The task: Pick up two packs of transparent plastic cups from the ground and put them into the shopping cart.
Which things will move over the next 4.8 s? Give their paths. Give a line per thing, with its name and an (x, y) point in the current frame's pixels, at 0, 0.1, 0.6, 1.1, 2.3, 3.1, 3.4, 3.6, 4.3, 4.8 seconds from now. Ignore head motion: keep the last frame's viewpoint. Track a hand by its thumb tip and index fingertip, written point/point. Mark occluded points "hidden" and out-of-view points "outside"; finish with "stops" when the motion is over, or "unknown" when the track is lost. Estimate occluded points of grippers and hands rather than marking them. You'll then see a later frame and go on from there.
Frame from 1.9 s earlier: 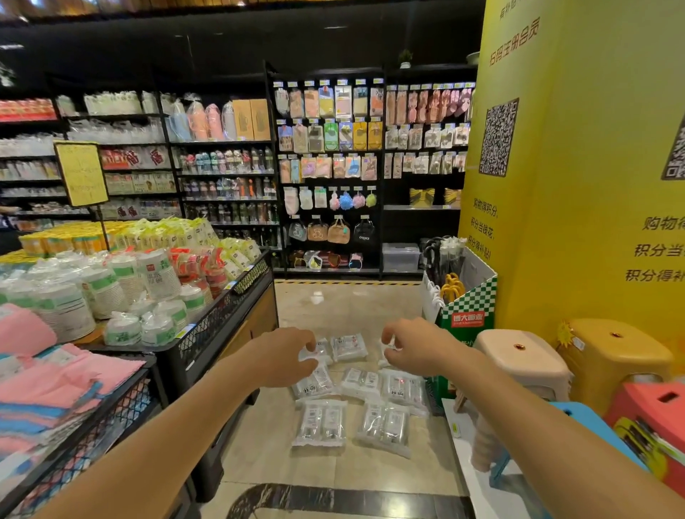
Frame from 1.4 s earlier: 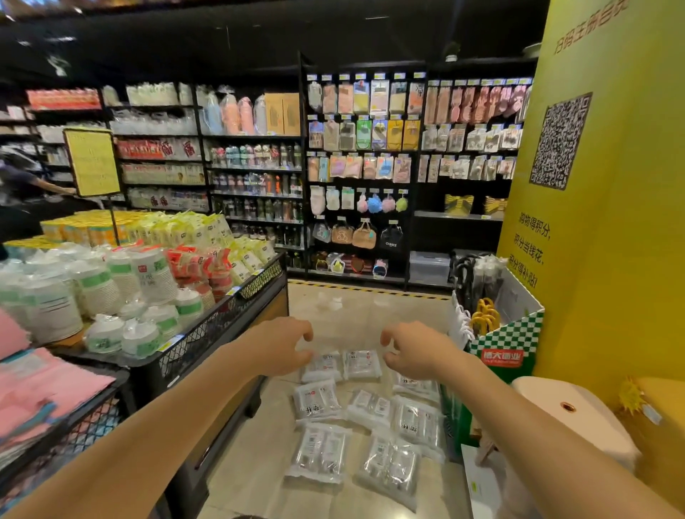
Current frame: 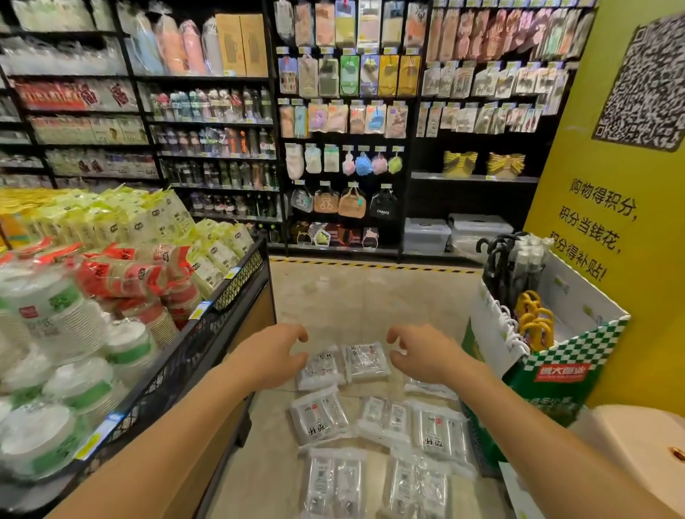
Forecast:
pack of transparent plastic cups: (334, 486) (334, 486) (334, 486) (334, 486) (311, 341) (220, 224) (143, 261) (39, 339) hidden hidden
left hand: (310, 350)/(309, 336) (312, 342)/(313, 331) (318, 349)/(319, 337) (306, 442)/(305, 427) (288, 333)/(283, 318) (169, 208)/(143, 198) (49, 268)/outside outside unknown
right hand: (389, 351)/(387, 338) (386, 343)/(384, 332) (370, 353)/(369, 346) (354, 444)/(355, 437) (330, 326)/(336, 310) (238, 192)/(228, 175) (152, 218)/(123, 202) (42, 273)/outside unknown

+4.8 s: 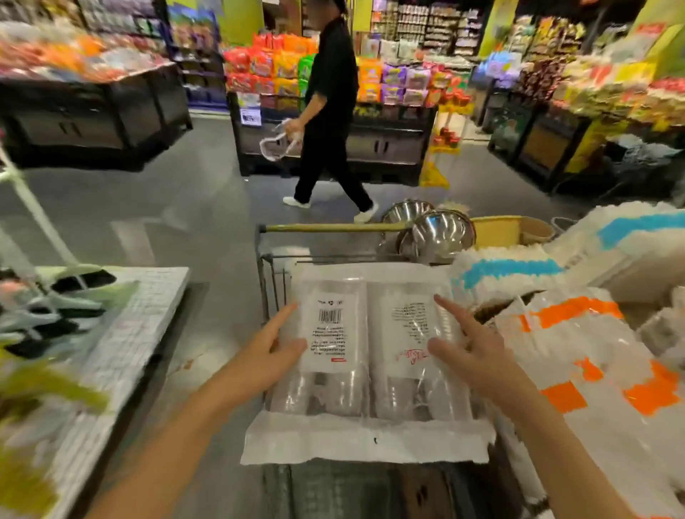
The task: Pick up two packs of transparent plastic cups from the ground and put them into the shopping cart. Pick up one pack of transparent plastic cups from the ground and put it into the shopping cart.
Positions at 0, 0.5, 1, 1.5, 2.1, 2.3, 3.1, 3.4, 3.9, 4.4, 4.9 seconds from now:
pack of transparent plastic cups: (369, 362) (344, 397) (333, 423) (333, 419) (339, 400) stops
left hand: (305, 338)/(301, 298) (310, 391)/(305, 359) (309, 406)/(302, 382) (317, 401)/(310, 377) (398, 301)/(401, 292) (439, 320)/(447, 308) unknown
right hand: (426, 339)/(434, 293) (372, 378)/(376, 349) (363, 411)/(367, 391) (356, 396)/(359, 377) (436, 329)/(438, 316) (488, 360)/(493, 342) unknown

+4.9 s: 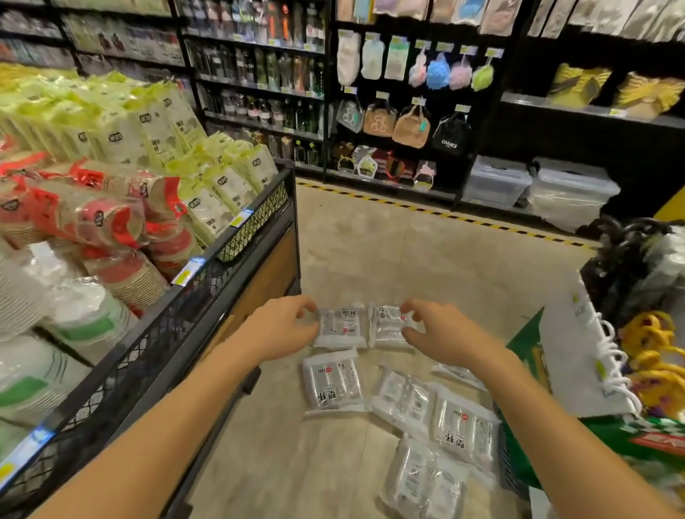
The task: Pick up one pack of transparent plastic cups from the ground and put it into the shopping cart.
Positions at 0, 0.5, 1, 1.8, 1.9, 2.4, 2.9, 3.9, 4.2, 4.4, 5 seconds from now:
pack of transparent plastic cups: (333, 382) (333, 382) (333, 382) (331, 325) (332, 291) (312, 146) (177, 99) outside hidden hidden hidden
left hand: (322, 322)/(320, 308) (320, 294)/(316, 281) (318, 357)/(310, 344) (313, 321)/(307, 307) (313, 284)/(306, 269) (278, 128)/(269, 111) (117, 75)/(84, 58) unknown
right hand: (404, 328)/(399, 309) (372, 293)/(371, 284) (355, 355)/(355, 343) (348, 319)/(353, 304) (351, 284)/(356, 268) (342, 126)/(349, 111) (206, 64)/(206, 52) unknown

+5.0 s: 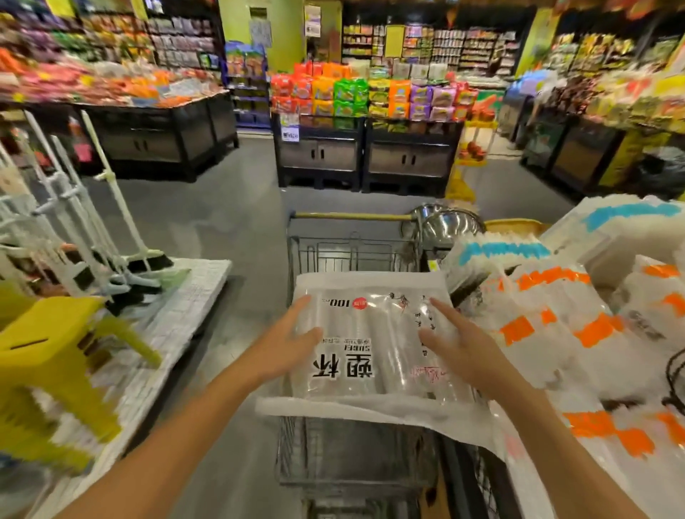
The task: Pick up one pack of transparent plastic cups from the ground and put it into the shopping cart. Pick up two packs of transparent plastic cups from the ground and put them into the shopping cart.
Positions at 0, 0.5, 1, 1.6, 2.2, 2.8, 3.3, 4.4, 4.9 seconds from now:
pack of transparent plastic cups: (372, 351) (347, 340) (348, 415) (348, 400) hidden hidden hidden hidden hidden
left hand: (322, 327)/(312, 292) (324, 351)/(317, 324) (321, 433)/(319, 401) (334, 406)/(328, 392) (369, 226)/(367, 217) (478, 249)/(486, 241) unknown
right hand: (422, 330)/(431, 299) (386, 357)/(396, 334) (377, 436)/(381, 413) (375, 412)/(378, 394) (398, 229)/(399, 224) (527, 275)/(546, 264) unknown

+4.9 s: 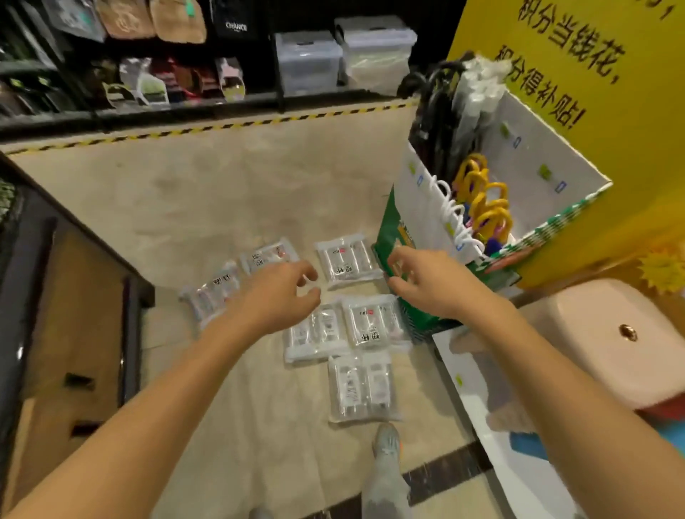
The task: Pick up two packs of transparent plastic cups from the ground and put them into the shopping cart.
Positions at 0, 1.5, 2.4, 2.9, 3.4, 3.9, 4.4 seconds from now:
pack of transparent plastic cups: (363, 386) (364, 319) (180, 15) outside hidden hidden hidden
left hand: (319, 289)/(318, 277) (343, 332)/(334, 310) outside unknown
right hand: (390, 277)/(390, 260) (385, 326)/(390, 302) outside outside unknown

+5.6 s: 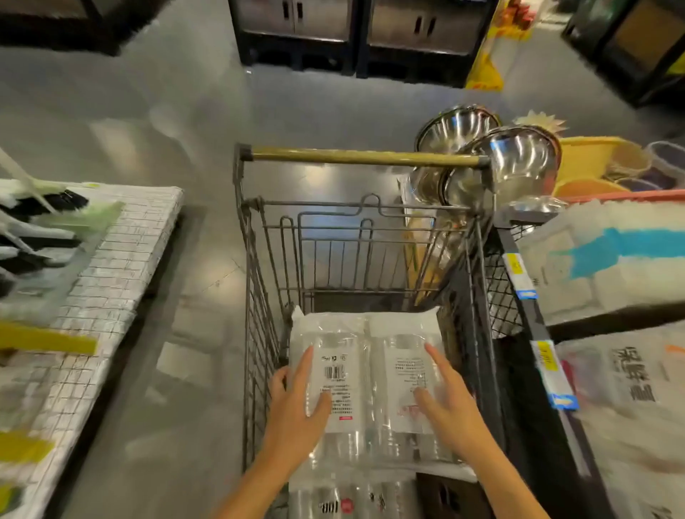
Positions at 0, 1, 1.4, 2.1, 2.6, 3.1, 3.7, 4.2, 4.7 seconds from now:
pack of transparent plastic cups: (371, 394) (357, 379) (371, 408) (371, 408) hidden hidden hidden hidden hidden
left hand: (327, 391)/(310, 344) (328, 371)/(319, 348) (345, 298)/(339, 274) unknown
right hand: (415, 389)/(426, 344) (387, 374)/(392, 343) (424, 312)/(428, 290) unknown

